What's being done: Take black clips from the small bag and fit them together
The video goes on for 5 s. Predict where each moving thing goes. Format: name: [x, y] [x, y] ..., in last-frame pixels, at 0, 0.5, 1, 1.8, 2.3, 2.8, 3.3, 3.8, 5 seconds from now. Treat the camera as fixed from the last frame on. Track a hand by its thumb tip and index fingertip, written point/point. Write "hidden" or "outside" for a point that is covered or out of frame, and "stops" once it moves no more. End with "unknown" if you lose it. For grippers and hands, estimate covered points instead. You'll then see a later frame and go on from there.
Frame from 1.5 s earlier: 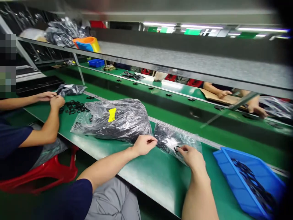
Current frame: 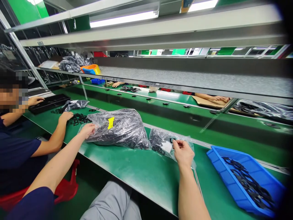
black ring clip: [173, 141] [173, 140] [165, 141] [156, 141] [152, 142] [154, 144] [151, 143] stops
black frame clip: hidden [91, 117] [151, 142] [149, 140] [150, 142] stops
left hand: [99, 126]/[96, 127] [91, 115]/[89, 114] [152, 140]/[151, 140] [148, 140]/[148, 137] [148, 142]/[148, 139] [149, 142]/[148, 140] [149, 142]/[150, 142] [150, 141]/[148, 142] [149, 141]/[147, 141]
right hand: [173, 140]/[175, 142] [173, 140]/[174, 139] [167, 142]/[167, 142] [159, 143]/[157, 142] [154, 143]/[156, 143] [158, 141]/[160, 141] [154, 143]/[155, 142] [153, 143]/[155, 143] [152, 143]/[152, 142]

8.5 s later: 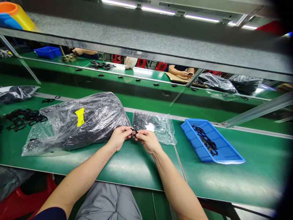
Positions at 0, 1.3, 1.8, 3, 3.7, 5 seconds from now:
right hand: [135, 135]/[137, 133] [136, 132]/[137, 130] [137, 132]/[138, 129] [139, 132]/[140, 130] [135, 137]/[131, 136] [135, 132]/[135, 131]

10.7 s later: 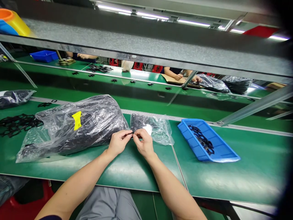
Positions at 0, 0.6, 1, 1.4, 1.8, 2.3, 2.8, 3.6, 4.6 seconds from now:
right hand: [135, 135]/[134, 137] [135, 135]/[134, 137] [135, 134]/[135, 134] [133, 134]/[133, 131] [132, 136]/[130, 133] [131, 137]/[129, 131] [131, 137]/[129, 132] [131, 137]/[129, 133] [135, 134]/[134, 132]

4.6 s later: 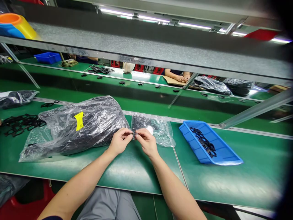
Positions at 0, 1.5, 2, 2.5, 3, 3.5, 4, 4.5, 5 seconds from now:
black ring clip: [134, 134] [133, 136] [134, 134] [185, 121] hidden hidden hidden hidden hidden
black frame clip: [134, 134] [133, 136] [133, 134] [185, 121] hidden hidden hidden hidden hidden
left hand: [132, 135]/[132, 133] [132, 133]/[132, 133] [133, 135]/[133, 135] [135, 136]/[133, 133] [135, 138]/[134, 137] [135, 139]/[136, 136] [134, 144]/[139, 139] [135, 145]/[139, 141] [135, 145]/[139, 141]
right hand: [137, 135]/[135, 133] [135, 134]/[135, 134] [135, 136]/[135, 132] [185, 122]/[184, 124] [169, 126]/[168, 126] [148, 133]/[145, 128] [140, 139]/[139, 127] [152, 133]/[150, 133] [154, 133]/[152, 135]

